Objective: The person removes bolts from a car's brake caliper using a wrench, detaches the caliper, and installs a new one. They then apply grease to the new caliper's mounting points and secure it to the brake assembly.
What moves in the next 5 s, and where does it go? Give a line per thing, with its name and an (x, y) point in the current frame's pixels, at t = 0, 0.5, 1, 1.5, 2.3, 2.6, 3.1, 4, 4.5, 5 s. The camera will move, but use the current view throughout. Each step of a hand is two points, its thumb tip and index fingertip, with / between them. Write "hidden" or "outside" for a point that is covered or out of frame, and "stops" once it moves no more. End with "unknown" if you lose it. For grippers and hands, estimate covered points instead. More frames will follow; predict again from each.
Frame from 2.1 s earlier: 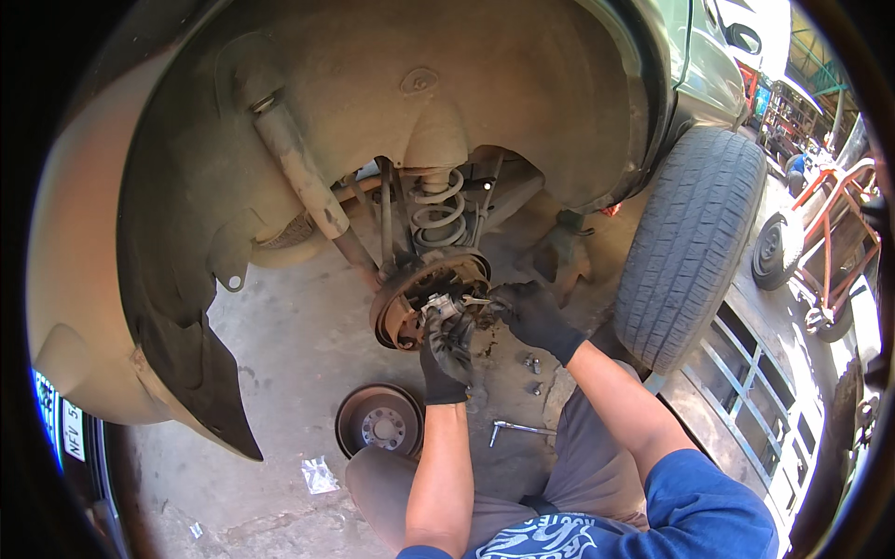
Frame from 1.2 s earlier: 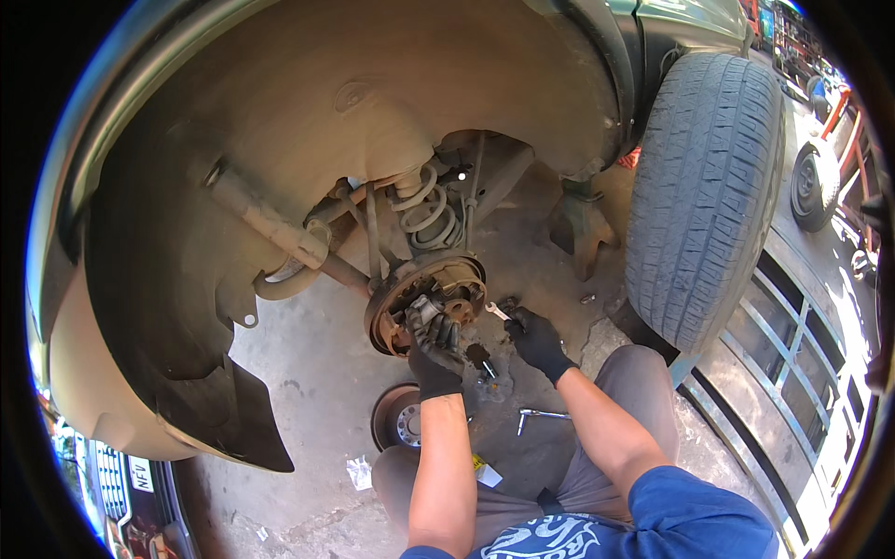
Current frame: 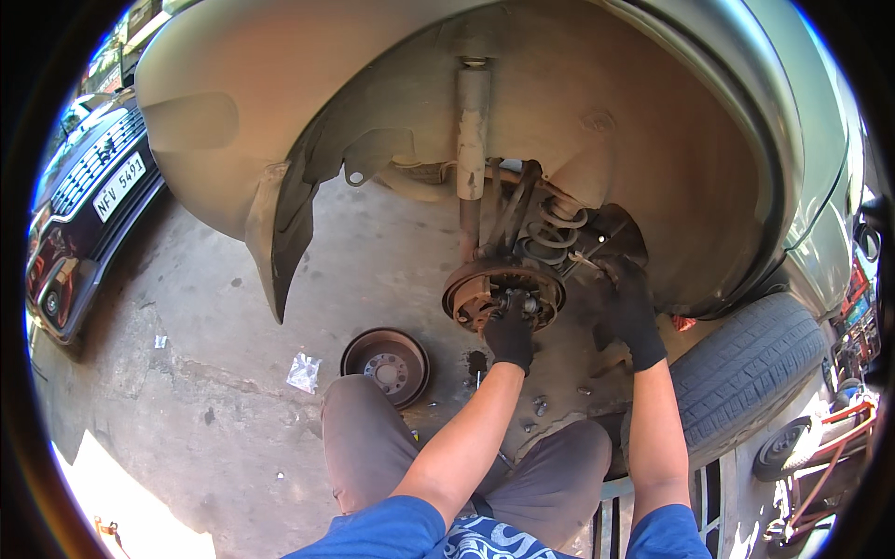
small silver combination wrench: (587, 263) (533, 305) (516, 299) (509, 309) (490, 252) (523, 273) (560, 323) (551, 317) (547, 307) (557, 310)
silver brake wheel cylinder: (526, 303) (544, 326) (542, 326) (537, 332) (540, 295) (544, 295) (537, 297) (512, 297) stops
left hand: (522, 297)/(520, 297) (550, 328)/(547, 329) (555, 334)/(548, 329) (550, 339)/(536, 337) (534, 281)/(526, 289) (533, 284)/(536, 291) (523, 288)/(533, 292) (506, 288)/(517, 292) (504, 284)/(516, 289) (493, 283)/(503, 291)
right hand: (599, 280)/(597, 266) (581, 310)/(567, 294) (573, 304)/(557, 290) (564, 303)/(552, 298) (560, 272)/(554, 262) (584, 292)/(581, 275) (582, 345)/(584, 335) (547, 338)/(548, 324) (548, 335)/(551, 313) (546, 330)/(548, 312)

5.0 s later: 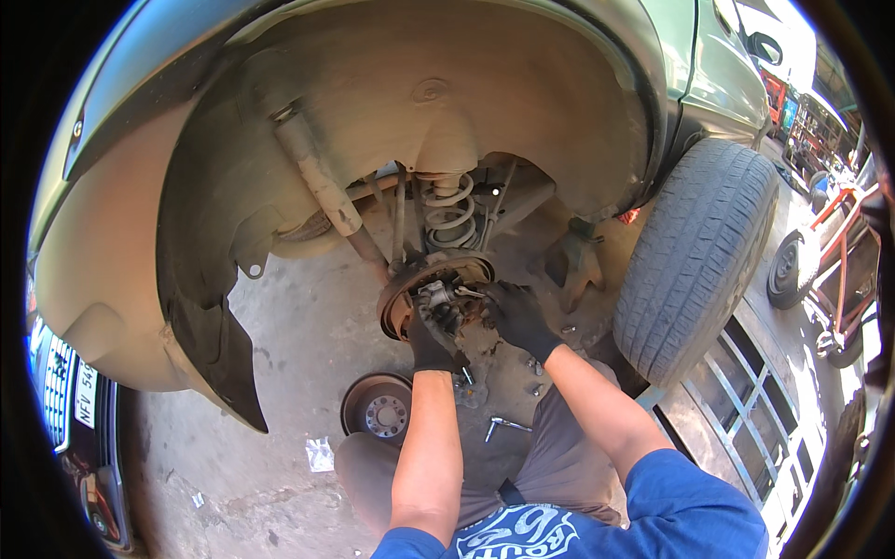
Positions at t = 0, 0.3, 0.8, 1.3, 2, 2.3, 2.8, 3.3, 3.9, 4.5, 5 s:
small silver combination wrench: (470, 293) (471, 293) (481, 294) (489, 282) (517, 413) (523, 443) stops
left hand: (420, 291)/(433, 292) (418, 291)/(433, 289) (421, 289)/(433, 291) (435, 284)/(442, 286) (436, 288)/(441, 293) (438, 284)/(443, 290) (451, 301)/(456, 304) (412, 348)/(416, 348) (421, 319)/(395, 301) (443, 297)/(438, 268) (429, 302)/(432, 270)
right hand: (489, 304)/(482, 288) (482, 304)/(474, 290) (481, 304)/(474, 292) (513, 285)/(510, 282) (504, 412)/(506, 410) (484, 321)/(491, 297) (459, 308)/(447, 283) (458, 295)/(444, 267) (465, 287)/(467, 260) (461, 292)/(462, 277) (459, 289)/(452, 275)

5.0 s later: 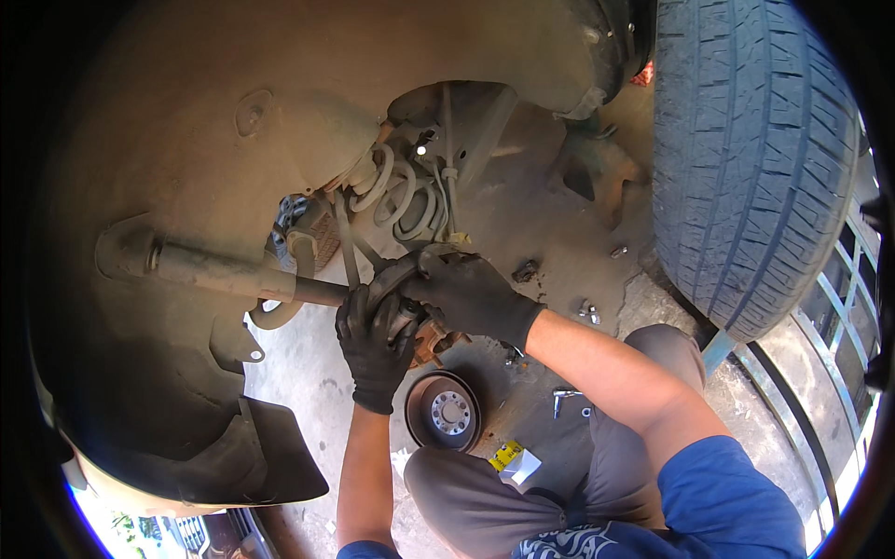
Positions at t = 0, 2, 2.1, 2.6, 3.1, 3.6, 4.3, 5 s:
left hand: (411, 323)/(390, 293) (413, 328)/(398, 296) (415, 331)/(399, 296) (417, 321)/(399, 290) (418, 320)/(379, 287) (419, 329)/(356, 306) (423, 327)/(361, 295) (427, 316)/(365, 289)
right hand: (430, 301)/(414, 290) (423, 311)/(419, 293) (418, 309)/(416, 291) (434, 297)/(431, 291) (428, 310)/(416, 287) (426, 318)/(407, 294) (432, 309)/(405, 294) (440, 298)/(412, 287)

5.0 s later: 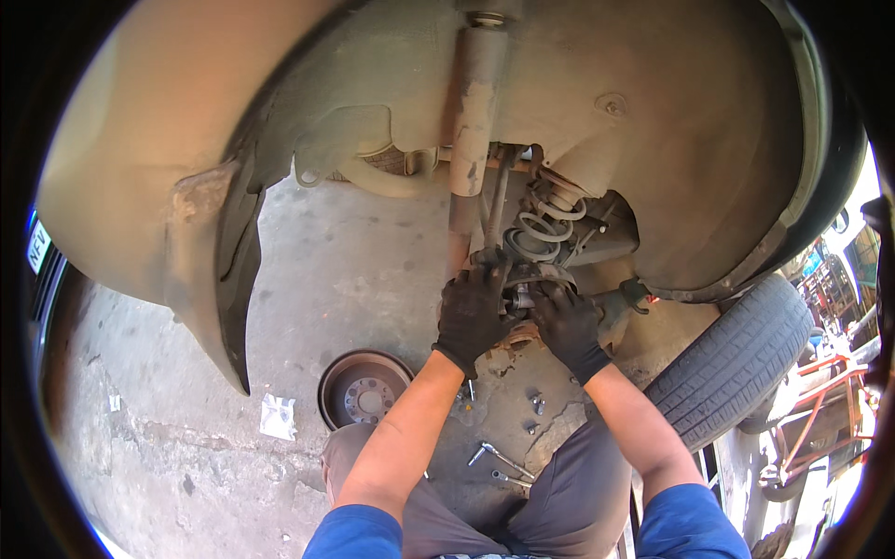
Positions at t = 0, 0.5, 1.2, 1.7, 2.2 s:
right hand: (537, 312)/(534, 289) (545, 316)/(549, 293) (531, 312)/(540, 296) (533, 379)/(542, 375) (454, 441)/(459, 433)

